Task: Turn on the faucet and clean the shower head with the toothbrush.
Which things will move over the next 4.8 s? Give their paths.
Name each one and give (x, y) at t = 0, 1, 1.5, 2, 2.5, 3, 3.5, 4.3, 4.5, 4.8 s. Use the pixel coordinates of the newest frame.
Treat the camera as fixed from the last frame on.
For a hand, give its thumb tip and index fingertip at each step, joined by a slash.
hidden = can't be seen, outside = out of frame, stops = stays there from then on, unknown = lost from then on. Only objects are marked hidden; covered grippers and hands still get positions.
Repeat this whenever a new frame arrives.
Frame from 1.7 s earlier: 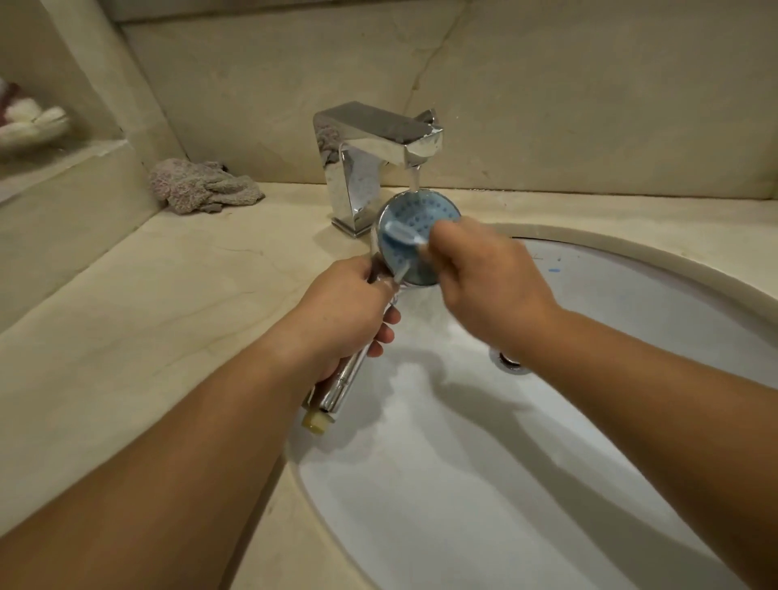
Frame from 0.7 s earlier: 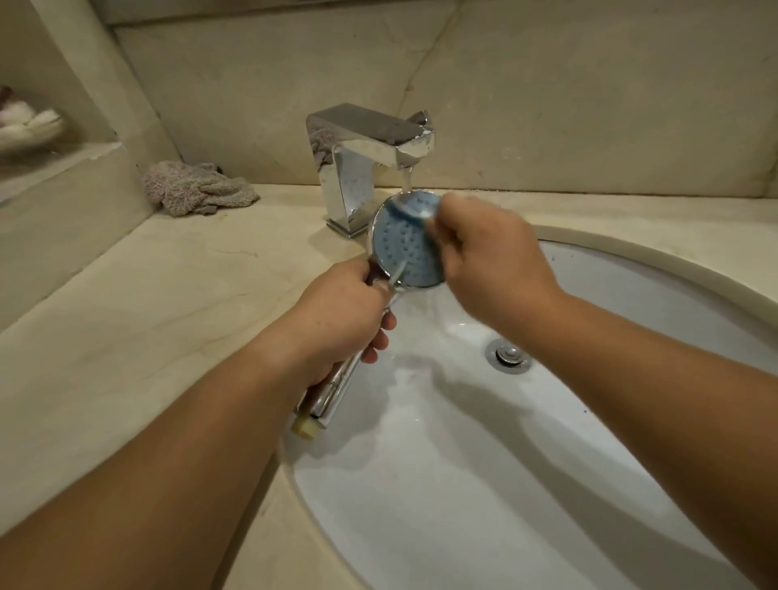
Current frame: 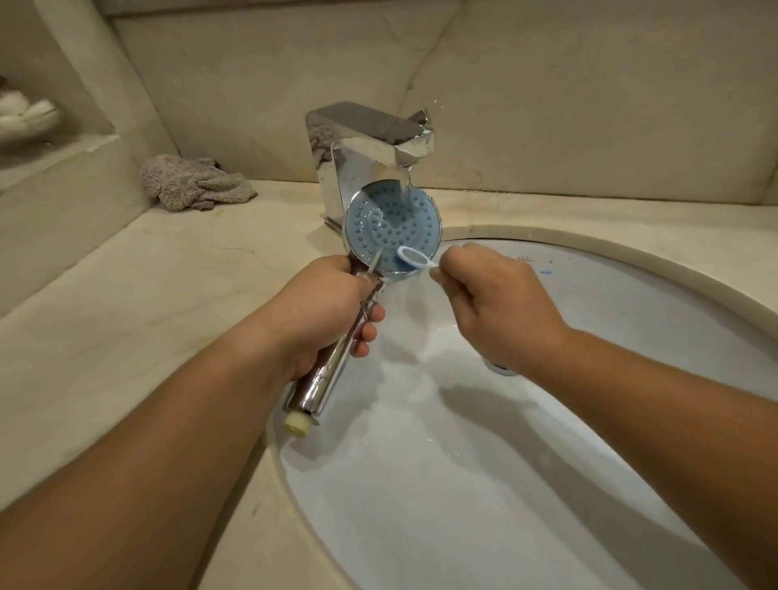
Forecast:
chrome shower head with blue face: (372, 270) (385, 277) (385, 279) (385, 278) (374, 268) (392, 277) (391, 279) (387, 276) (386, 275) (374, 266)
white toothbrush with blue bristles: (428, 263) (407, 234) (402, 259) (402, 263) (429, 268) (466, 207) (405, 229) (419, 234) (404, 257) (423, 267)
left hand: (368, 276)/(385, 280) (382, 273)/(388, 284) (379, 273)/(391, 280) (377, 272)/(390, 281) (370, 273)/(385, 275) (384, 272)/(394, 280) (383, 275)/(394, 284) (383, 276)/(393, 286) (381, 273)/(394, 280) (377, 268)/(389, 276)
right hand: (442, 265)/(455, 281) (424, 246)/(429, 256) (420, 267)/(421, 275) (427, 270)/(425, 273) (444, 269)/(454, 284) (479, 215)/(489, 233) (425, 243)/(428, 250) (439, 249)/(441, 253) (426, 266)/(424, 273) (434, 273)/(443, 287)

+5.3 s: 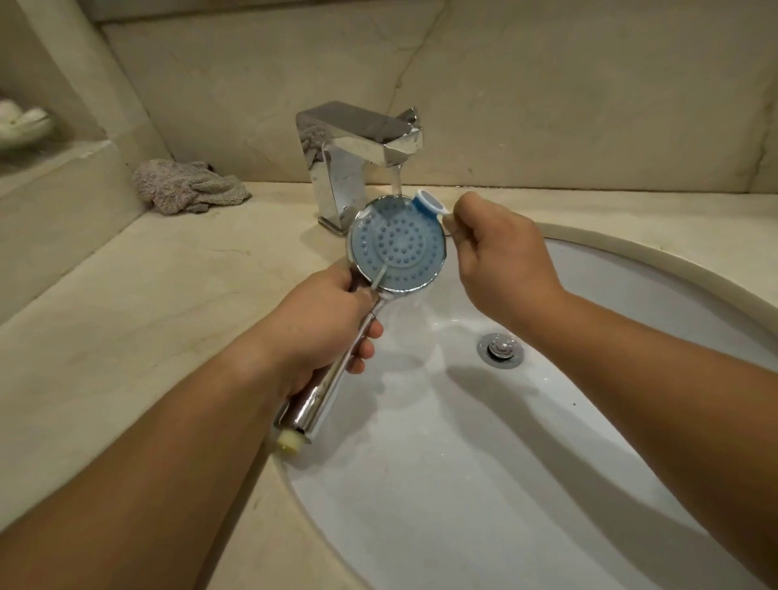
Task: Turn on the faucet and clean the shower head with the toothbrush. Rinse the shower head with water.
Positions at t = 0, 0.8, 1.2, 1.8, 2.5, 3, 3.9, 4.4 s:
chrome shower head with blue face: (377, 285) (390, 280) (409, 277) (417, 279) (416, 277) (418, 283) (427, 304) (418, 304)
white toothbrush with blue bristles: (442, 212) (495, 371) stops
left hand: (368, 286)/(388, 288) (406, 320)/(395, 285) (418, 294)/(421, 279) (396, 240)/(421, 272) (383, 229)/(403, 237) (375, 234)/(392, 231) (399, 238)/(418, 246) (377, 229)/(415, 226)
right hand: (454, 222)/(469, 242) (442, 204)/(423, 252) (409, 228)/(402, 211) (437, 184)/(404, 207) (427, 176)/(409, 206) (450, 216)/(411, 293) (416, 247)/(425, 267) (367, 249)/(424, 220)

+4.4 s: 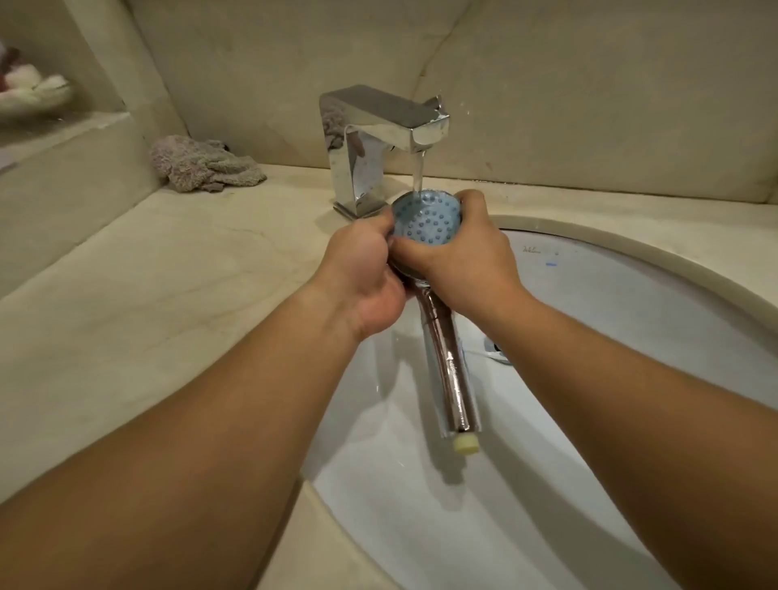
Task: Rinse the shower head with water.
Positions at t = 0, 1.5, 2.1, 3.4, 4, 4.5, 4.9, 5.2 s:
chrome shower head with blue face: (430, 294) (423, 282) (437, 285) (422, 276) (428, 280) (431, 284) (420, 284) (425, 272)
left hand: (395, 217)/(432, 216) (412, 206)/(427, 211) (403, 210)/(438, 214) (374, 208)/(411, 206) (392, 207)/(429, 208) (404, 203)/(443, 207) (386, 204)/(414, 210) (383, 210)/(411, 206)
right hand: (385, 235)/(442, 211) (434, 228)/(440, 191) (414, 190)/(451, 207) (449, 205)/(439, 193) (394, 223)/(448, 202) (439, 175)/(451, 210) (411, 238)/(437, 190) (432, 194)/(441, 193)

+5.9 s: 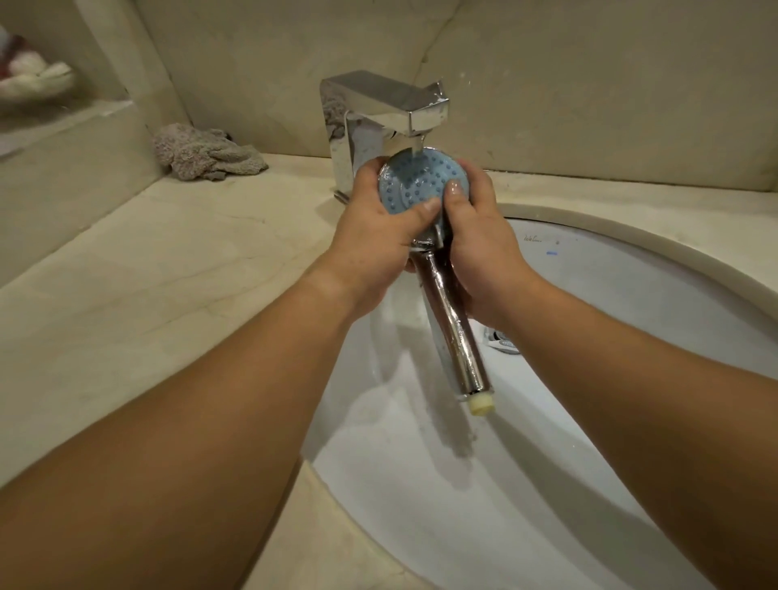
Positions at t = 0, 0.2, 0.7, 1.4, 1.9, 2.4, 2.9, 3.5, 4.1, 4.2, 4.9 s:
chrome shower head with blue face: (429, 249) (426, 251) (426, 265) (435, 266) (432, 268) (420, 265) (437, 265) (429, 293) (425, 312) stops
left hand: (433, 208)/(409, 169) (428, 191)/(403, 169) (381, 170)/(396, 186) (403, 188)/(418, 180) (388, 165)/(400, 188) (405, 210)/(376, 218) (388, 243)/(392, 254) (443, 220)/(445, 213) (435, 220)/(435, 197) (436, 218)/(435, 193) (430, 194)/(434, 173)
right hand: (450, 185)/(445, 161) (442, 188)/(444, 165) (449, 178)/(429, 177) (469, 159)/(438, 199) (443, 162)/(428, 202) (426, 219)/(431, 240) (419, 277)/(455, 328) (402, 317)/(405, 294) (408, 287)/(405, 300) (407, 282)/(403, 294) (409, 287)/(404, 302)

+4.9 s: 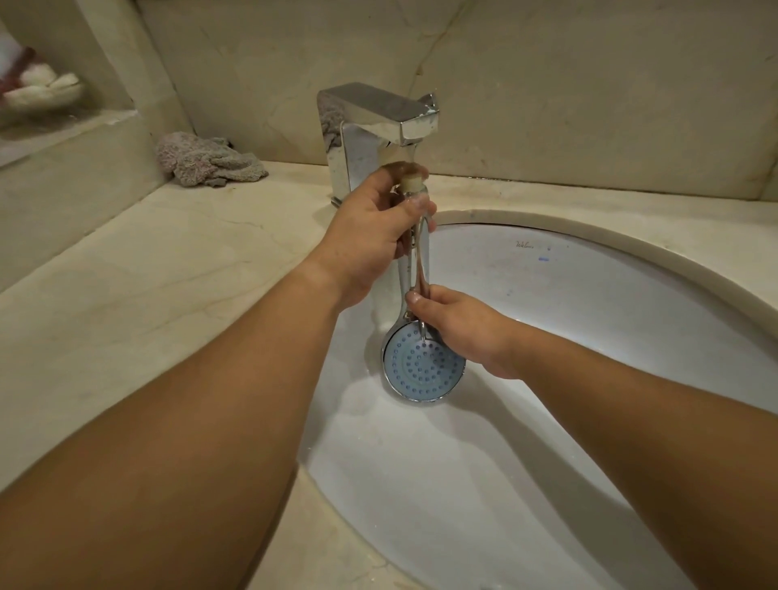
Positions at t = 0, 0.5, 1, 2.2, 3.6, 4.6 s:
chrome shower head with blue face: (417, 319) (418, 318) (416, 318) (411, 306) (409, 304) (465, 304)
left hand: (423, 201)/(426, 180) (423, 201)/(424, 178) (425, 201)/(423, 177) (423, 196)/(422, 169) (419, 198)/(421, 169) (370, 290)/(385, 276)
right hand: (403, 292)/(398, 306) (402, 291)/(400, 309) (402, 290)/(400, 306) (415, 282)/(403, 283) (412, 284)/(402, 286) (500, 320)/(483, 276)

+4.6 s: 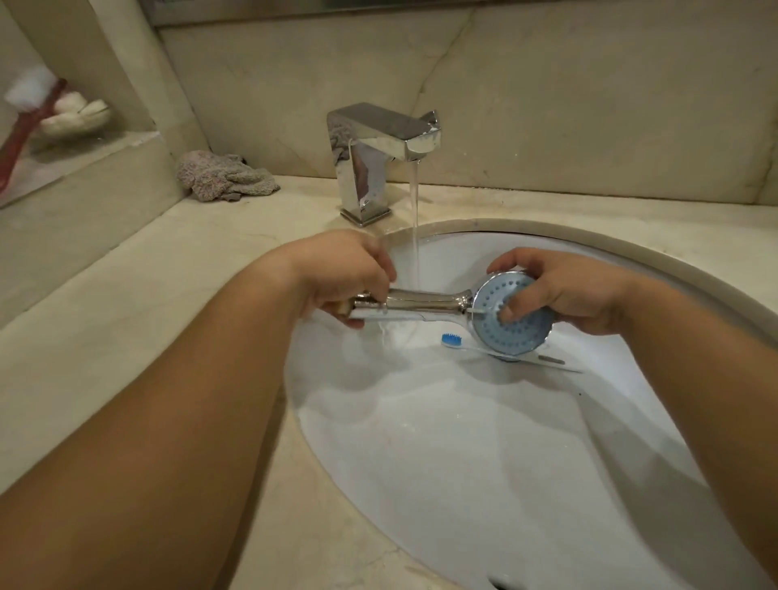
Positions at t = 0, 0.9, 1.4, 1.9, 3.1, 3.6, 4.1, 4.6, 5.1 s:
chrome shower head with blue face: (469, 309) (428, 300) (421, 290) (447, 295) (435, 302) (433, 285) (430, 286) (417, 273) (418, 280)
left hand: (379, 297)/(393, 284) (408, 233)/(442, 251) (394, 232)/(432, 236) (404, 237)/(428, 244) (387, 223)/(424, 222) (398, 205)/(440, 219) (389, 209)/(423, 216) (386, 224)/(413, 219) (382, 215)/(421, 216)
right hand: (504, 324)/(487, 282) (399, 267)/(434, 216) (454, 188)/(430, 227) (436, 213)/(408, 262) (385, 229)/(443, 228) (428, 190)/(443, 226) (391, 226)/(436, 207) (386, 265)/(440, 189) (423, 194)/(437, 209)

